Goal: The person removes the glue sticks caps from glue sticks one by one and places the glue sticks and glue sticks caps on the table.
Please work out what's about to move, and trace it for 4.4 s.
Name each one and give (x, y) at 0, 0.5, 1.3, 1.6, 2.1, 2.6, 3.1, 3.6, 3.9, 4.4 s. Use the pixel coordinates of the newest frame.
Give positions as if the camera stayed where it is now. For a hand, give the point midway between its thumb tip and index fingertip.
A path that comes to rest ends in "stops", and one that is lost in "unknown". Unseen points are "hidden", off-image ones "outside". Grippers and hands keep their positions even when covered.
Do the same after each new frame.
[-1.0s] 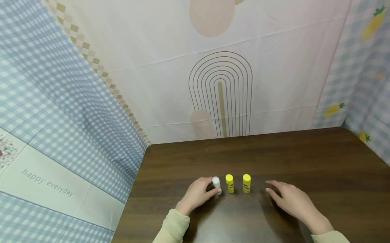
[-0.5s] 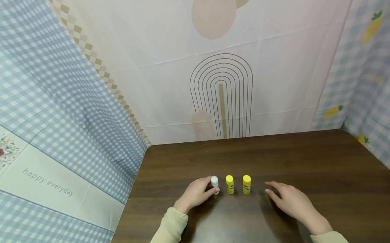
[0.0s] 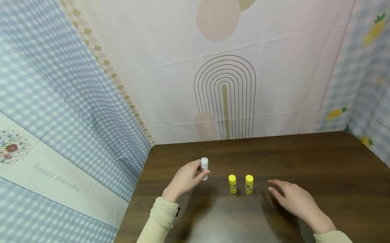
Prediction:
white glue stick: (205, 170) (207, 171) (225, 183) (227, 185) (225, 188) (224, 189) (226, 191) (227, 192) stops
clear plastic cap: (204, 161) (211, 164) (233, 179) (235, 182) (234, 187) (233, 187) (236, 189) (239, 191) (240, 192) (242, 192)
left hand: (208, 172) (209, 174) (224, 184) (226, 187) (225, 189) (224, 190) (228, 193) (229, 194) stops
right hand: (268, 186) (270, 183) (255, 175) (242, 178) (234, 188) (231, 191) (234, 193) (235, 193) (237, 194) (239, 196)

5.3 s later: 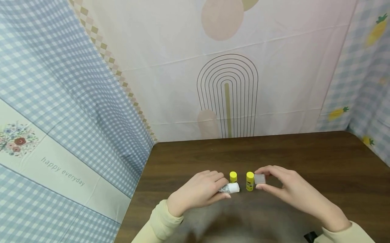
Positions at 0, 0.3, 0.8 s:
clear plastic cap: (260, 179) (272, 173) (292, 166)
right hand: (258, 181) (271, 176) (287, 169)

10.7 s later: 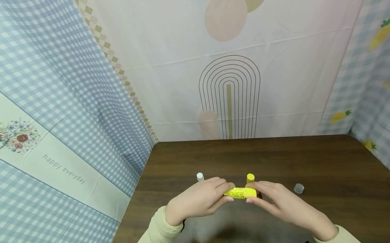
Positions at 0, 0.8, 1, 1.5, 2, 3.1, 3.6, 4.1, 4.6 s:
right hand: (247, 198) (251, 203) (252, 205) (253, 203) (253, 201) (253, 203) (254, 202) stops

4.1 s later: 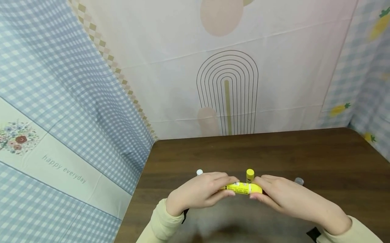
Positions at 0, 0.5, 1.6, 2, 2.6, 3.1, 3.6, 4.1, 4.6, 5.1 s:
yellow glue stick: (238, 188) (236, 188) (237, 190) (237, 190) (236, 190) (234, 193) (232, 191) stops
left hand: (237, 190) (236, 190) (236, 192) (236, 192) (236, 192) (234, 196) (232, 194) stops

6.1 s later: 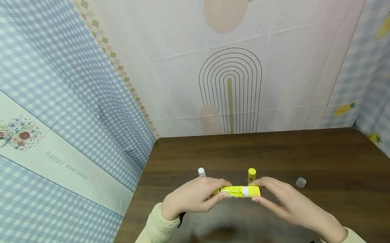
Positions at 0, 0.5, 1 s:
right hand: (252, 195) (253, 193) (258, 188)

